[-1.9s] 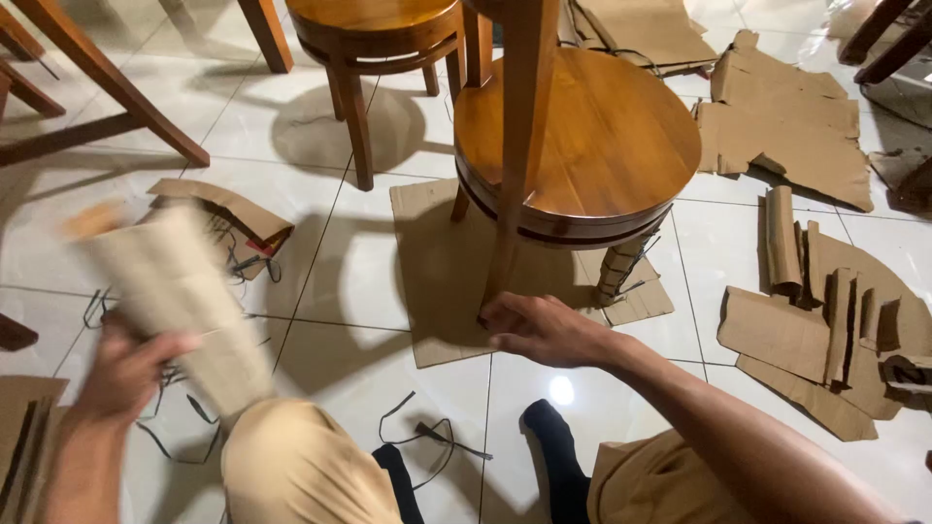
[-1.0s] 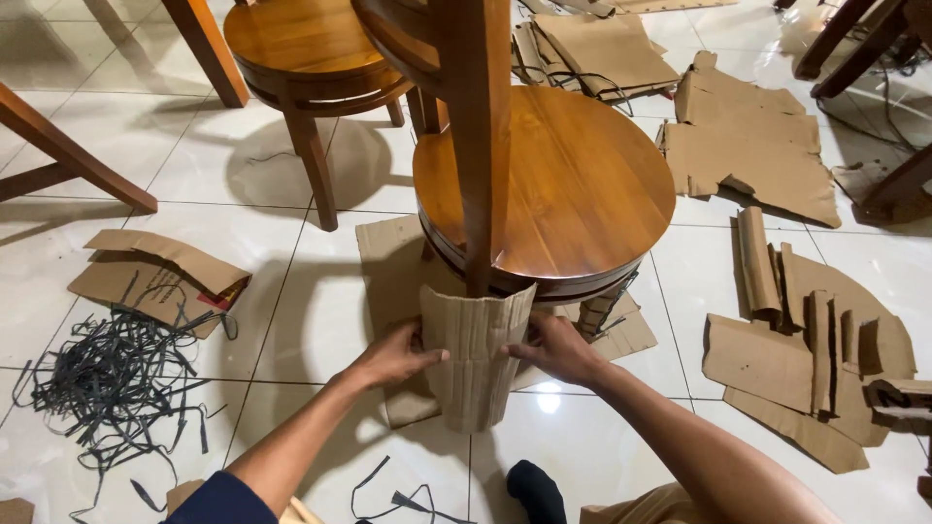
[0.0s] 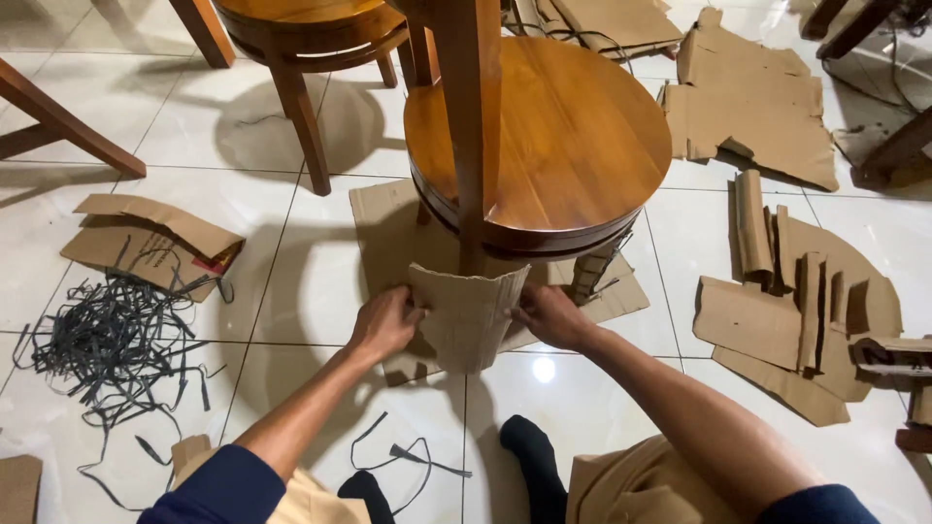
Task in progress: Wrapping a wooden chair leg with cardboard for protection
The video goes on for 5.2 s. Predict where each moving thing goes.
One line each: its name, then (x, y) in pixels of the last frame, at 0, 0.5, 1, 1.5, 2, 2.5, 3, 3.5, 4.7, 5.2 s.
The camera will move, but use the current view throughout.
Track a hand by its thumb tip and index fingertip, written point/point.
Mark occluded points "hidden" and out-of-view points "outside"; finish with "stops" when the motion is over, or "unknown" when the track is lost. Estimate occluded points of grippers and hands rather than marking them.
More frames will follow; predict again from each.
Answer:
creased brown cardboard sheet: (466, 314) (476, 298) (470, 289) (477, 284) (477, 294) (478, 294) (475, 300) (473, 302) (477, 290) (471, 304)
left hand: (423, 314)/(412, 310) (433, 295)/(431, 296) (435, 283)/(432, 283) (487, 271)/(481, 281) (504, 262)/(485, 247) (508, 251)/(491, 248) (513, 245)/(485, 246) (520, 253)/(477, 241) (512, 267)/(496, 254) (476, 276)/(465, 252)
right hand: (508, 313)/(516, 310) (518, 303)/(528, 298) (509, 301)/(512, 301) (496, 303)/(494, 302) (487, 283)/(493, 272) (486, 277)/(492, 272) (483, 282)/(483, 276) (473, 286)/(475, 281) (469, 284)/(486, 287) (460, 291)/(477, 281)

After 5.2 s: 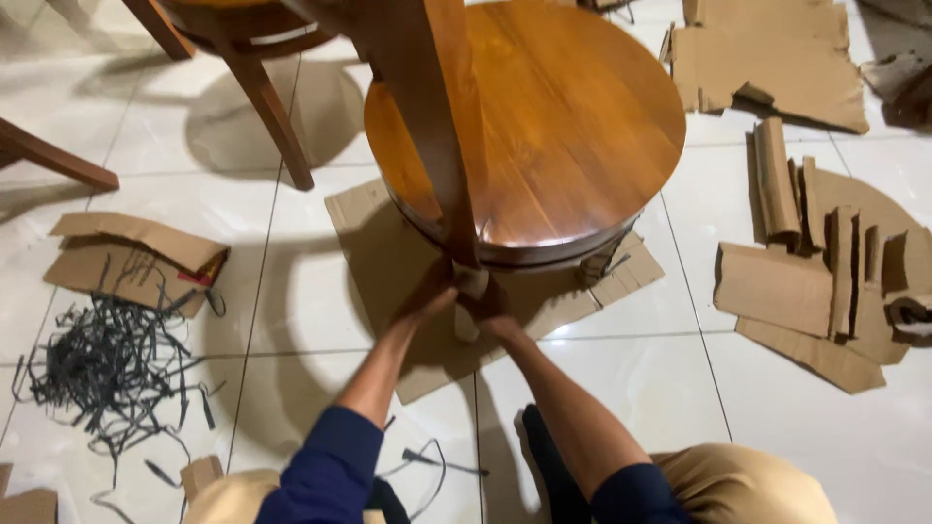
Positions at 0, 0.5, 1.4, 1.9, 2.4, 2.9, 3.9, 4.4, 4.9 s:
short black tie strip: (444, 464) (444, 464) (425, 452) (459, 368) hidden hidden (450, 281) (457, 312) (455, 315)
left hand: (470, 276)/(458, 246) (481, 270)/(461, 238) (477, 277)/(462, 239) (463, 278)/(464, 245) (472, 268)/(471, 248) (457, 242)/(455, 234) (432, 267)/(436, 268) (447, 317)/(450, 311) (454, 326)/(455, 324)
right hand: (454, 293)/(472, 278) (449, 412)/(454, 407) (436, 437)/(430, 426) (474, 341)/(471, 344) (497, 268)/(499, 266) (503, 270)/(501, 256) (490, 291)/(490, 284) (480, 302)/(483, 302) (464, 306)/(466, 304)

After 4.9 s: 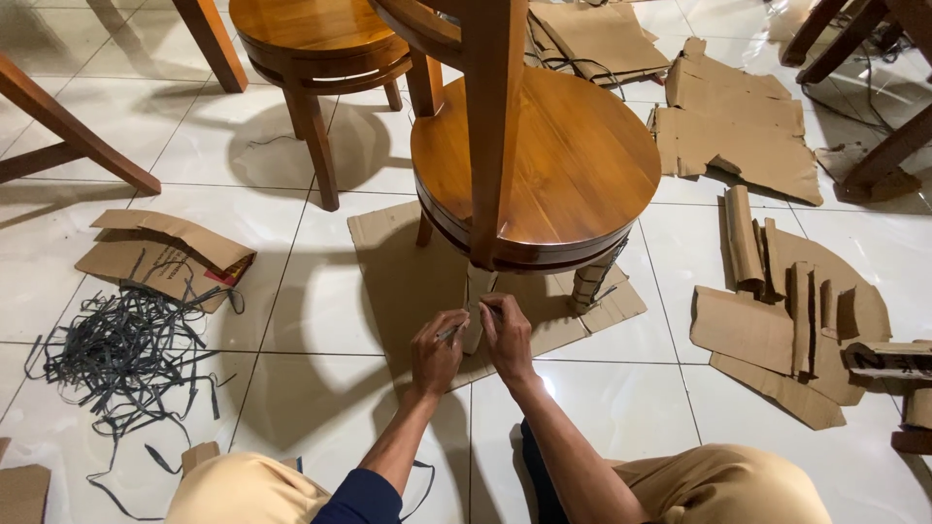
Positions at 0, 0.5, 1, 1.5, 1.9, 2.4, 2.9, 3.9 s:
short black tie strip: (473, 309) (474, 302) (477, 300) (476, 307) (481, 304) (487, 291) (475, 291) (479, 288)
left hand: (468, 324)/(469, 322) (487, 320)/(483, 324) (470, 303)/(481, 290) (469, 281)/(474, 315) (471, 299)/(479, 302) (449, 287)/(440, 278) (437, 278)/(437, 275) (443, 286)/(433, 280)
right hand: (480, 305)/(482, 304) (482, 309)/(474, 297) (483, 315)/(473, 304) (485, 315)/(482, 312) (490, 304)/(486, 304) (541, 291)/(531, 293) (510, 315)/(514, 320) (497, 297)/(493, 291)

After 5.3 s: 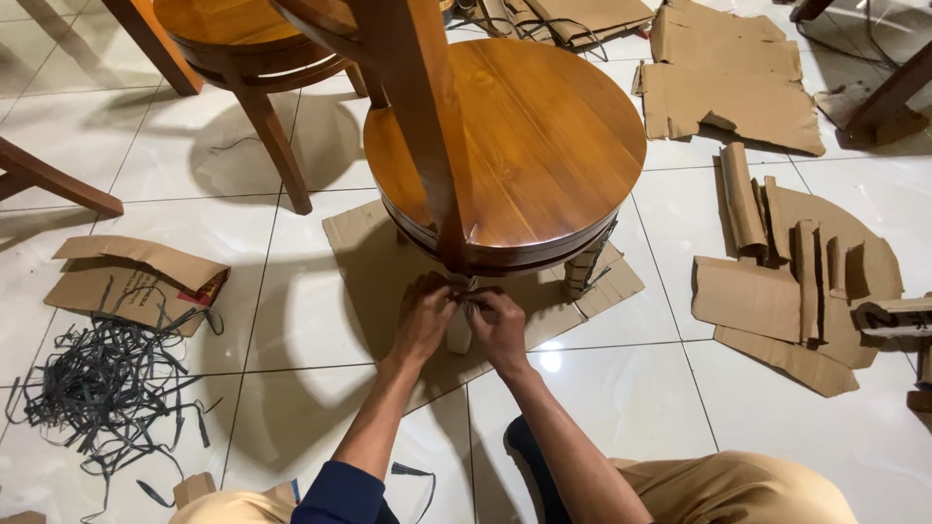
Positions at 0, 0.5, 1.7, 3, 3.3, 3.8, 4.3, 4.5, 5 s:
long black tie strip: (431, 475) (431, 475) (431, 475) (419, 483) (433, 486) (433, 508) (482, 483) (461, 460) (443, 418)
left hand: (453, 301)/(446, 287) (468, 294)/(462, 284) (440, 277)/(434, 280) (448, 510)/(437, 504) (458, 520)/(451, 500) (465, 513)/(451, 501) (481, 446)/(485, 439) (453, 431)/(463, 425) (435, 399)/(415, 391)
right hand: (467, 305)/(470, 299) (477, 301)/(483, 299) (490, 310)/(485, 307) (476, 428)/(473, 430) (479, 430)/(475, 435) (498, 444)/(495, 446) (489, 431)/(474, 440) (466, 432)/(457, 440) (458, 427)/(451, 432)

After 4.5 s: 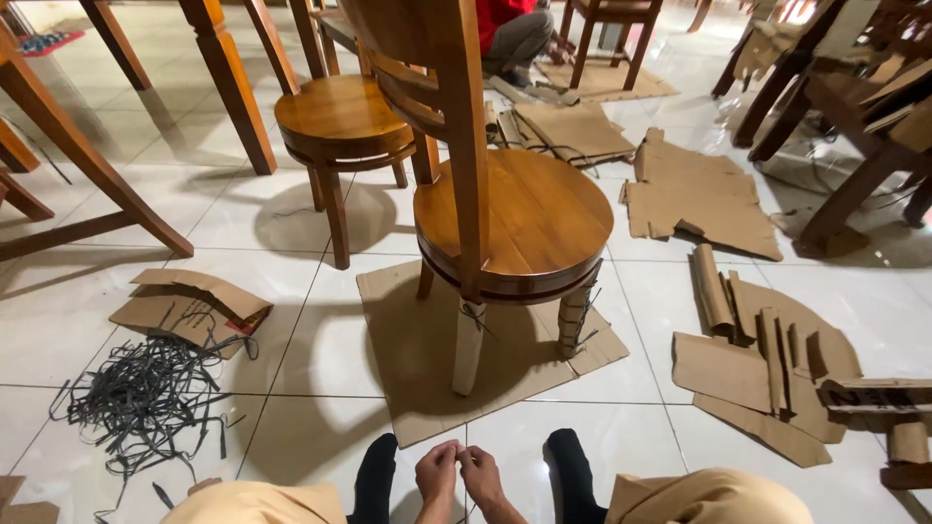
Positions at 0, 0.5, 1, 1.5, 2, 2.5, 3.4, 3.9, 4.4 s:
long black tie strip: (459, 451) (442, 437) (481, 419) (480, 362) (490, 374) (495, 368) (472, 357) (463, 340) (464, 343)
left hand: (451, 451)/(460, 448) (435, 432)/(417, 426) (436, 369)/(435, 359) (485, 318)/(468, 320) (449, 311)/(447, 315) (450, 308)/(446, 313) (439, 354)/(442, 367) (441, 341)/(444, 343) (456, 344)/(465, 351)
right hand: (462, 450)/(453, 461) (454, 456)/(448, 462) (515, 407)/(508, 402) (490, 337)/(492, 336) (488, 347)/(486, 338) (476, 345)/(476, 344) (477, 363)/(467, 359) (475, 356)/(471, 356) (473, 353)/(471, 354)

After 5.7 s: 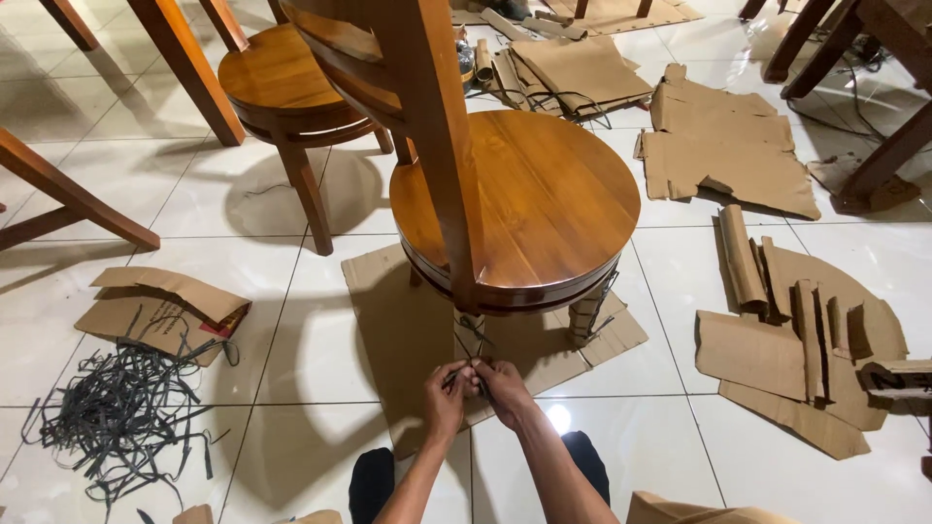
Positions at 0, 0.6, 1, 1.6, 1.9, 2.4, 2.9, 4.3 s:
long black tie strip: (469, 371) (472, 378) (467, 363) (472, 366) (470, 368) (464, 375) (468, 351) (479, 345)
left hand: (467, 373)/(468, 365) (479, 372)/(478, 375) (446, 348)/(456, 353) (461, 361)/(466, 361) (470, 382)/(467, 365) (466, 372)/(462, 375) (437, 363)/(441, 381) (462, 354)/(461, 364)
right hand: (475, 361)/(469, 374) (482, 370)/(482, 361) (482, 367)/(482, 361) (475, 364)/(484, 371) (480, 378)/(480, 372) (483, 370)/(487, 371) (499, 364)/(501, 364) (499, 353)/(504, 349)

